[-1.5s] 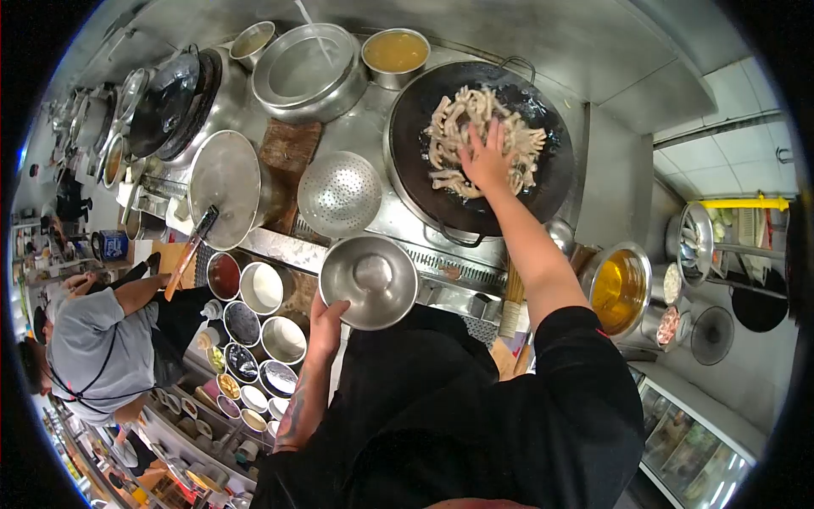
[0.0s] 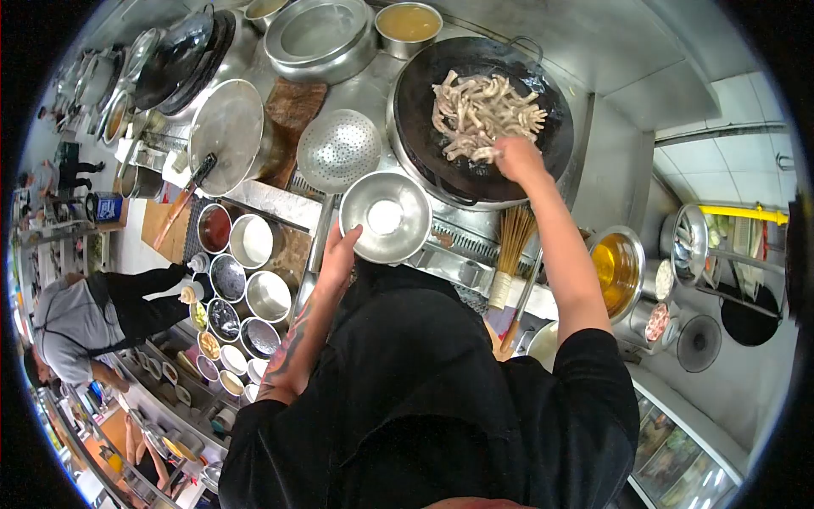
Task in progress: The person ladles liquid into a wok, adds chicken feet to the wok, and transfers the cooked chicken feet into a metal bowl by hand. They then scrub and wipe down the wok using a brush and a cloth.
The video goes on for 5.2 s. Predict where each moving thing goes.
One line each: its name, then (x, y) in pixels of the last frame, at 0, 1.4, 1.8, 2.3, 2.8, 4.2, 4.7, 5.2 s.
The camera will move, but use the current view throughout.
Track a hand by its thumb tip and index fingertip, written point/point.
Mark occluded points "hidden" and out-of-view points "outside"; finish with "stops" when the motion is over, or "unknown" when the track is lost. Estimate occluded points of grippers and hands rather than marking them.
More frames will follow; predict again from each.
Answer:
small steel bowl: (385, 218) (393, 205) (383, 214) (387, 202) (388, 210) (393, 213) (396, 210) (395, 204)
left hand: (360, 224)/(359, 208) (376, 229)/(367, 200) (367, 236)/(359, 207) (368, 224)/(361, 197) (369, 231)/(364, 202) (372, 235)/(368, 206) (376, 233)/(371, 204) (374, 227)/(369, 200)
right hand: (501, 154)/(501, 149) (470, 153)/(461, 140) (477, 146)/(480, 136) (496, 143)/(500, 148) (460, 146)/(465, 143) (507, 152)/(505, 145) (476, 129)/(484, 124) (509, 131)/(522, 131)

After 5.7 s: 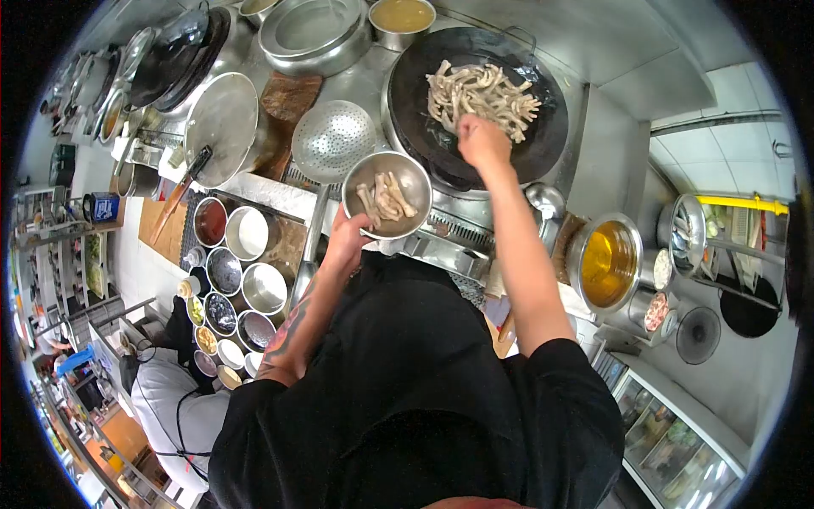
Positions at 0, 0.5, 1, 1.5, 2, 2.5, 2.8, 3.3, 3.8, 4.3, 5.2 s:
small steel bowl: (387, 195) (374, 198) (377, 198) (382, 193) (385, 199) (373, 204) (361, 206) (358, 202) (363, 193) (375, 190) (369, 203)
left hand: (369, 217)/(364, 189) (357, 219)/(351, 194) (360, 220)/(354, 193) (366, 214)/(361, 187) (366, 220)/(361, 192) (354, 224)/(348, 199) (343, 229)/(336, 203) (339, 224)/(335, 201) (345, 218)/(340, 192) (364, 215)/(357, 184) (354, 230)/(347, 198)
right hand: (465, 133)/(464, 130) (461, 120)/(466, 118) (457, 122)/(459, 112) (450, 148)/(451, 126) (492, 131)/(493, 125) (466, 101)/(471, 92) (489, 101)/(497, 78) (455, 97)/(471, 93) (505, 107)/(505, 89) (379, 189)/(369, 159) (439, 90)/(440, 79)

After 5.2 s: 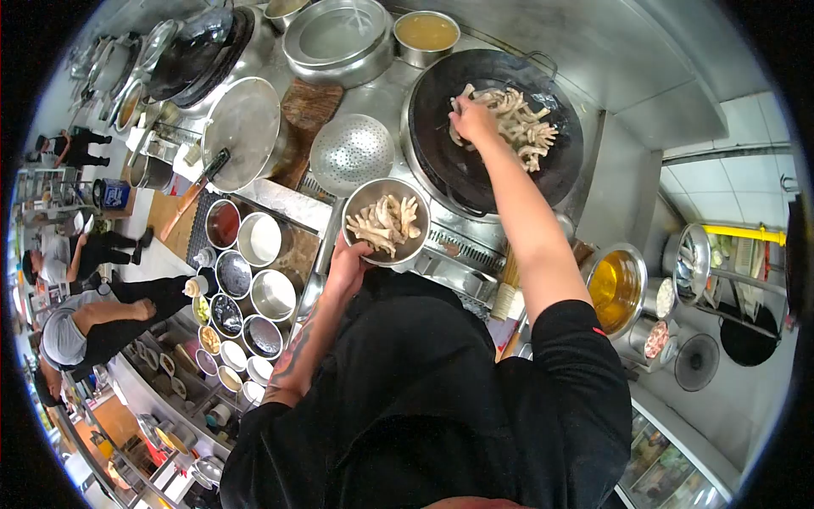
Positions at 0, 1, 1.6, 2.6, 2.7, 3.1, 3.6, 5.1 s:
small steel bowl: (385, 221) (376, 221) (377, 209) (405, 211) (406, 213) (399, 213) (397, 212) (362, 224)
pale chicken feet: (506, 126) (507, 124) (504, 121) (398, 178) (393, 186) (382, 220) (388, 219) (507, 126)
left hand: (369, 247)/(364, 214) (359, 245)/(352, 213) (361, 234)/(355, 201) (388, 233)/(381, 195) (390, 235)/(384, 194) (386, 236)/(380, 196) (383, 238)/(377, 201) (350, 253)/(339, 219)
right hand: (461, 112)/(462, 101) (472, 97)/(486, 103) (513, 84)/(502, 83) (403, 176)/(403, 161) (401, 177)/(396, 166) (396, 200)/(372, 185) (405, 224)/(396, 199) (465, 112)/(468, 99)

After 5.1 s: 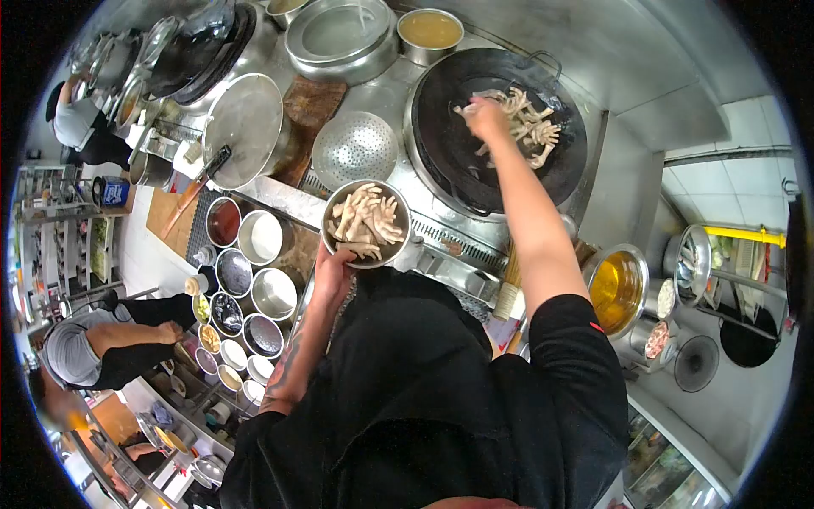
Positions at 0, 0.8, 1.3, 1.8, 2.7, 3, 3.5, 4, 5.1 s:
small steel bowl: (365, 223) (359, 220) (377, 214) (394, 206) (399, 204) (403, 205) (400, 208) (390, 209) (414, 215)
pale chicken feet: (511, 125) (510, 131) (507, 137) (502, 136) (408, 188) (404, 203) (509, 135) (507, 135) (412, 208)
left hand: (352, 252)/(341, 218) (346, 248)/(336, 216) (363, 242)/(354, 208) (377, 236)/(369, 197) (384, 229)/(377, 194) (387, 232)/(378, 195) (384, 236)/(375, 202) (375, 238)/(365, 206) (392, 239)/(386, 197)
right hand: (468, 110)/(472, 98) (507, 117)/(505, 110) (508, 128)/(513, 116) (527, 137)/(522, 124) (411, 165)/(429, 140) (424, 172)/(432, 143) (510, 147)/(511, 145) (539, 130)/(537, 116) (413, 182)/(404, 167)

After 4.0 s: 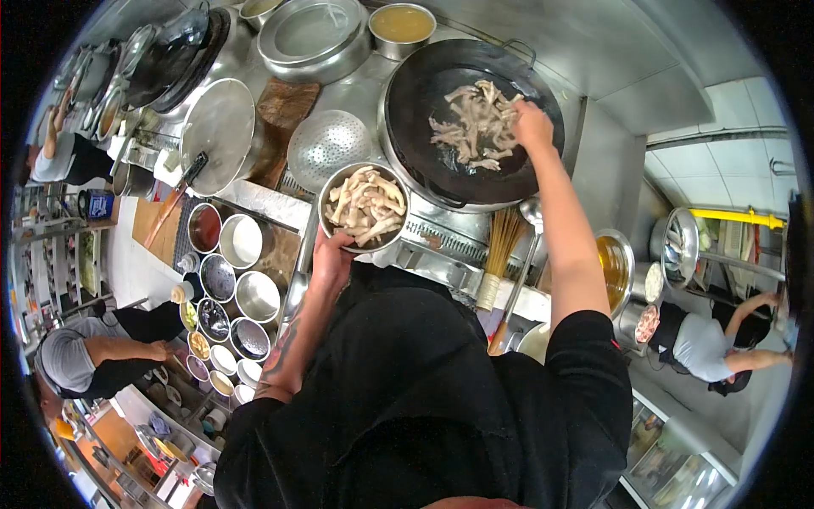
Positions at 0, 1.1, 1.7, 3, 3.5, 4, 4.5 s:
small steel bowl: (364, 206) (387, 210) (384, 216) (369, 219) (360, 219) (366, 221) (358, 221)
pale chicken feet: (481, 125) (383, 203) (371, 225) (371, 215) (361, 215) (367, 217) (358, 217)
left hand: (350, 236)/(339, 205) (366, 236)/(358, 194) (366, 237)/(357, 194) (352, 247)/(341, 208) (345, 248)/(333, 212) (349, 249)/(339, 212) (342, 249)/(330, 214)
right hand: (514, 118)/(511, 104) (382, 178)/(373, 163) (368, 198)/(347, 195) (510, 124)/(520, 117) (527, 126)/(533, 123) (493, 122)/(513, 116) (485, 117)/(502, 104)

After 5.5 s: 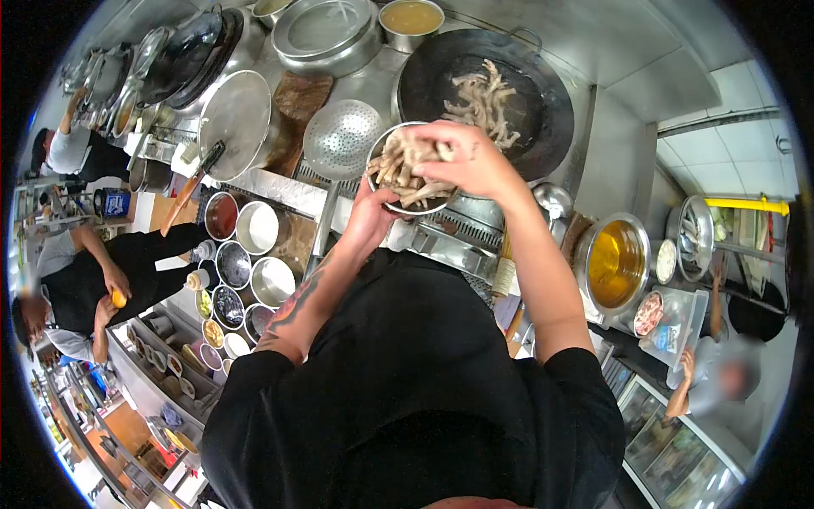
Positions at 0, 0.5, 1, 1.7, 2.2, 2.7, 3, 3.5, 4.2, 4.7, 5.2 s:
small steel bowl: (413, 171) (405, 177) (407, 180) (399, 183) (383, 184) (387, 181) (397, 178) (410, 184) (406, 193) (382, 198) (377, 195)
pale chicken feet: (410, 168) (395, 177) (391, 190) (398, 182) (383, 182) (386, 179) (396, 176) (407, 181) (403, 191) (381, 195) (377, 192)
left hand: (395, 193)/(388, 158) (389, 202)/(377, 164) (389, 203)/(378, 165) (379, 209)/(369, 174) (367, 210)/(354, 176) (368, 208)/(359, 173) (374, 203)/(366, 167) (384, 206)/(379, 167) (382, 217)/(377, 180) (362, 224)/(354, 189) (357, 222)/(348, 187)
right hand: (426, 167)/(412, 133) (412, 169)/(405, 149) (389, 171)/(367, 152) (490, 136)/(488, 133) (510, 106)/(514, 110) (515, 76)/(516, 78) (499, 115)/(504, 113) (428, 150)/(433, 141) (434, 149)/(422, 142) (510, 118)/(510, 118) (460, 122)/(459, 109)

